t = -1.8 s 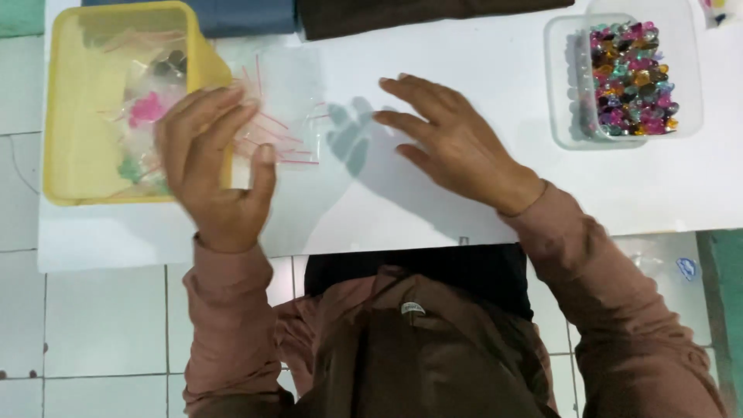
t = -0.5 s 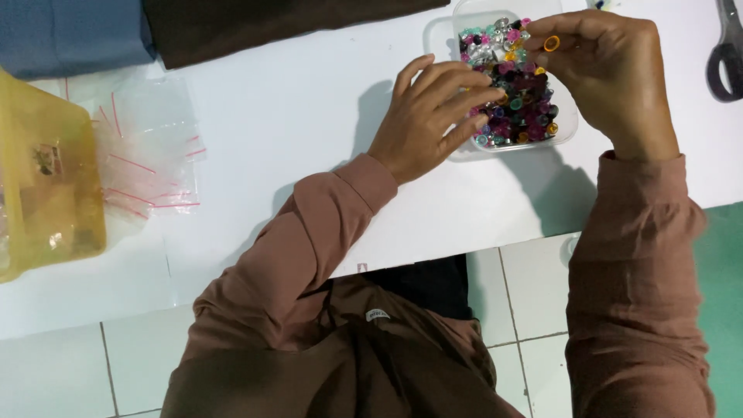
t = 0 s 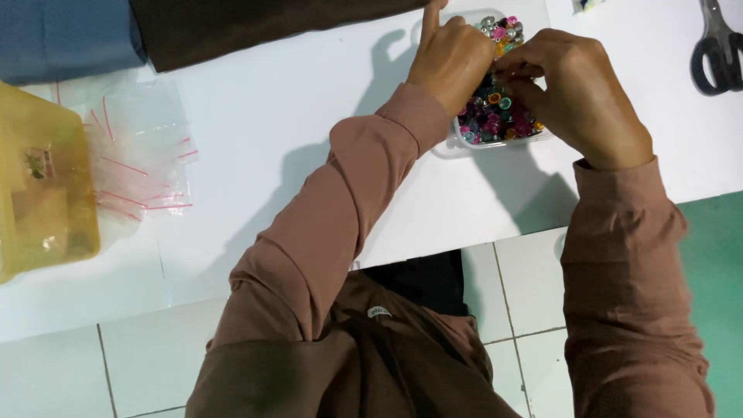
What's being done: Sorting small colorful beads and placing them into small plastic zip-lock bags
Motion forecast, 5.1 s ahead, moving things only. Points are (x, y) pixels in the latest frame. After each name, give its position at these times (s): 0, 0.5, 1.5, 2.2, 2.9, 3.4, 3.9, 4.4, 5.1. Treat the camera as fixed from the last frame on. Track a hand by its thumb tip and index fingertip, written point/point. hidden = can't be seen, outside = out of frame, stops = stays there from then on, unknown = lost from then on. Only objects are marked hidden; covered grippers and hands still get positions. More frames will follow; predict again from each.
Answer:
small silver-backed button: hidden hidden hidden hidden hidden hidden (524, 52) (536, 46) (344, 124)
left hand: (444, 71)/(467, 79) (476, 47)/(497, 26) (477, 89)/(487, 91) (477, 69)/(484, 59) (307, 87)/(312, 71) (483, 53)/(492, 58) (482, 47)/(497, 62) (492, 43)/(502, 54) (302, 134)/(300, 139)
right hand: (511, 83)/(497, 61) (502, 72)/(490, 67) (516, 76)/(498, 73) (502, 76)/(497, 60) (370, 109)/(367, 94) (500, 72)/(494, 71) (532, 57)/(536, 55) (536, 53)/(538, 39) (338, 142)/(325, 133)

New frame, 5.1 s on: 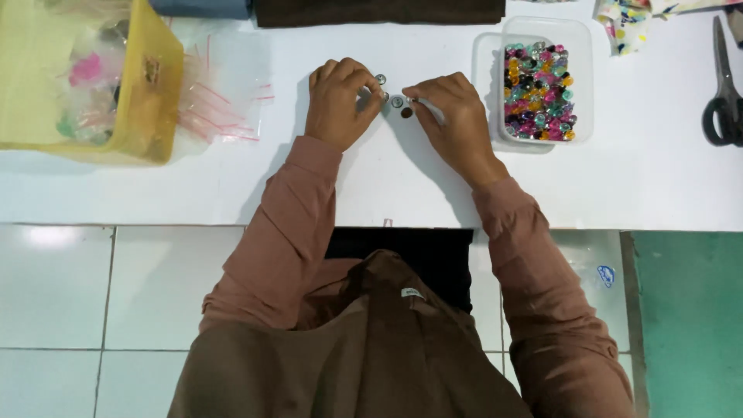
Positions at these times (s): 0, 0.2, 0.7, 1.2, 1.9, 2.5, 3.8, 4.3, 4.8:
brown silver-backed button: (406, 113) (406, 113) (401, 115) (404, 115) (411, 119) (408, 118) (416, 101) stops
left hand: (378, 95)/(376, 98) (367, 98)/(367, 70) (388, 125)/(380, 77) (389, 127)/(375, 78) (391, 129)/(377, 78) (394, 128)/(382, 76) (399, 128)/(384, 74) (398, 125)/(378, 63) (393, 126)/(377, 61)
right hand: (412, 103)/(405, 91) (416, 110)/(402, 88) (403, 126)/(397, 111) (397, 127)/(390, 116) (403, 127)/(401, 125) (412, 124)/(405, 118) (413, 117)/(415, 78) (398, 97)/(393, 67) (391, 98)/(386, 73)

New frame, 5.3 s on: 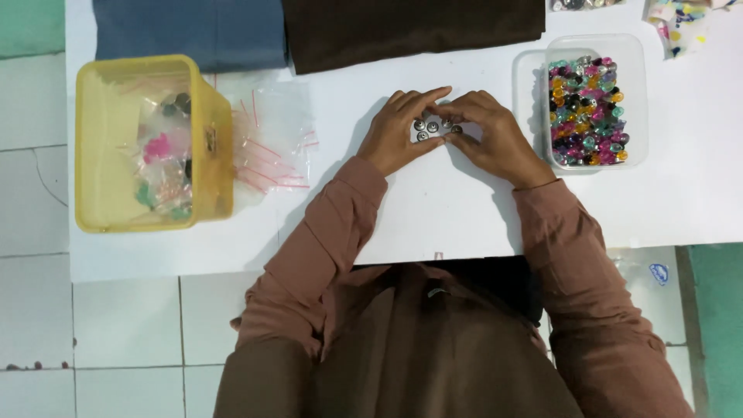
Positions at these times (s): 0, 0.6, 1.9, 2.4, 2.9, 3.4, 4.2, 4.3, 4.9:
left hand: (443, 142)/(448, 92) (434, 138)/(443, 106) (551, 178)/(569, 150) (550, 177)/(570, 150) (548, 176)/(573, 150) (548, 176)/(575, 149) (556, 161)/(572, 149) (558, 161)/(572, 150) (460, 127)/(457, 100)
right hand: (443, 137)/(435, 107) (445, 134)/(440, 116) (601, 91)/(595, 79) (599, 64)/(581, 72) (582, 80)/(582, 73) (587, 79)/(580, 72) (568, 80)/(565, 74) (570, 80)/(566, 74) (483, 81)/(479, 78)

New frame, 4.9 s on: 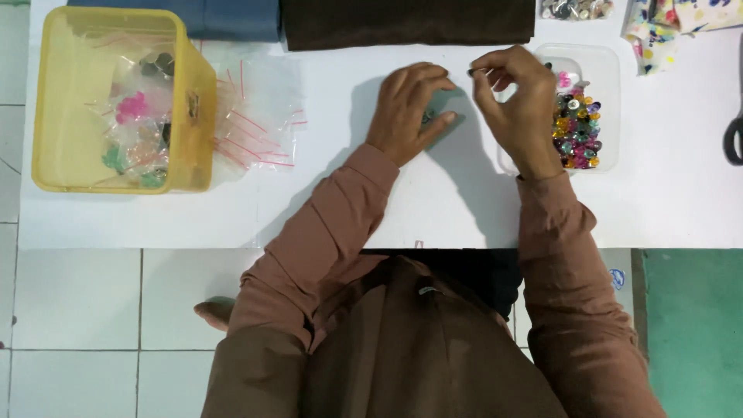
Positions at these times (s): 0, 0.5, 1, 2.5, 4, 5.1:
small silver-backed button: (471, 72) (431, 99) stops
left hand: (454, 113)/(452, 87) (422, 105)/(434, 85) (426, 103)/(438, 83) (423, 122)/(436, 86) stops
right hand: (479, 70)/(475, 67) (444, 97)/(438, 86) (450, 101)/(443, 87) (438, 109)/(436, 84) (438, 119)/(430, 92) (446, 103)/(439, 92)

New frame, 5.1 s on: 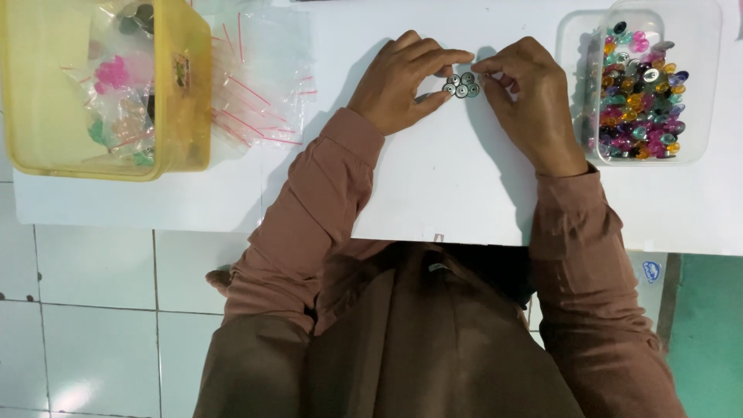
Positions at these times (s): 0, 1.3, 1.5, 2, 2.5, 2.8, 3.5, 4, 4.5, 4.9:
small clear zip-lock bag: hidden hidden hidden hidden hidden (266, 120) (257, 86) (297, 30) (376, 33) (406, 29)
left hand: (447, 93)/(470, 60) (449, 84)/(473, 56) (449, 86)/(473, 54) (453, 81)/(469, 51) (374, 109)/(364, 77) (253, 114)/(219, 71) (261, 112)/(183, 74) (245, 103)/(176, 68) (372, 46)/(365, 22) (400, 24)/(401, 27)
right hand: (483, 77)/(475, 63) (460, 92)/(460, 78) (467, 86)/(467, 70) (457, 87)/(453, 66) (433, 92)/(432, 79) (274, 113)/(251, 87) (261, 74)/(276, 71) (312, 37)/(309, 32) (399, 37)/(397, 33) (445, 24)/outside

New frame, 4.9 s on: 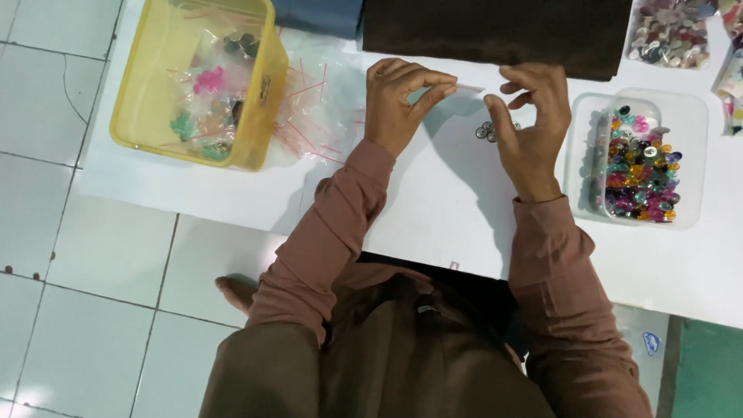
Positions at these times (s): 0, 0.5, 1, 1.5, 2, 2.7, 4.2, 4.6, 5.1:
small clear zip-lock bag: (456, 91) (463, 99) (457, 104) (448, 108) (453, 100) (477, 107) (476, 107) (476, 113) (476, 114)
left hand: (453, 86)/(452, 88) (462, 102)/(461, 104) (461, 118)/(447, 104) (463, 116)/(474, 74) (465, 107)/(468, 80) (494, 119)/(492, 89) (493, 122)/(494, 87) (497, 129)/(497, 92) (497, 132)/(495, 95)
right hand: (490, 90)/(502, 72) (486, 93)/(483, 87) (449, 122)/(463, 109) (457, 117)/(454, 99) (482, 120)/(481, 100) (502, 127)/(492, 120) (496, 130)/(491, 126) (522, 114)/(526, 107) (492, 112)/(492, 95)

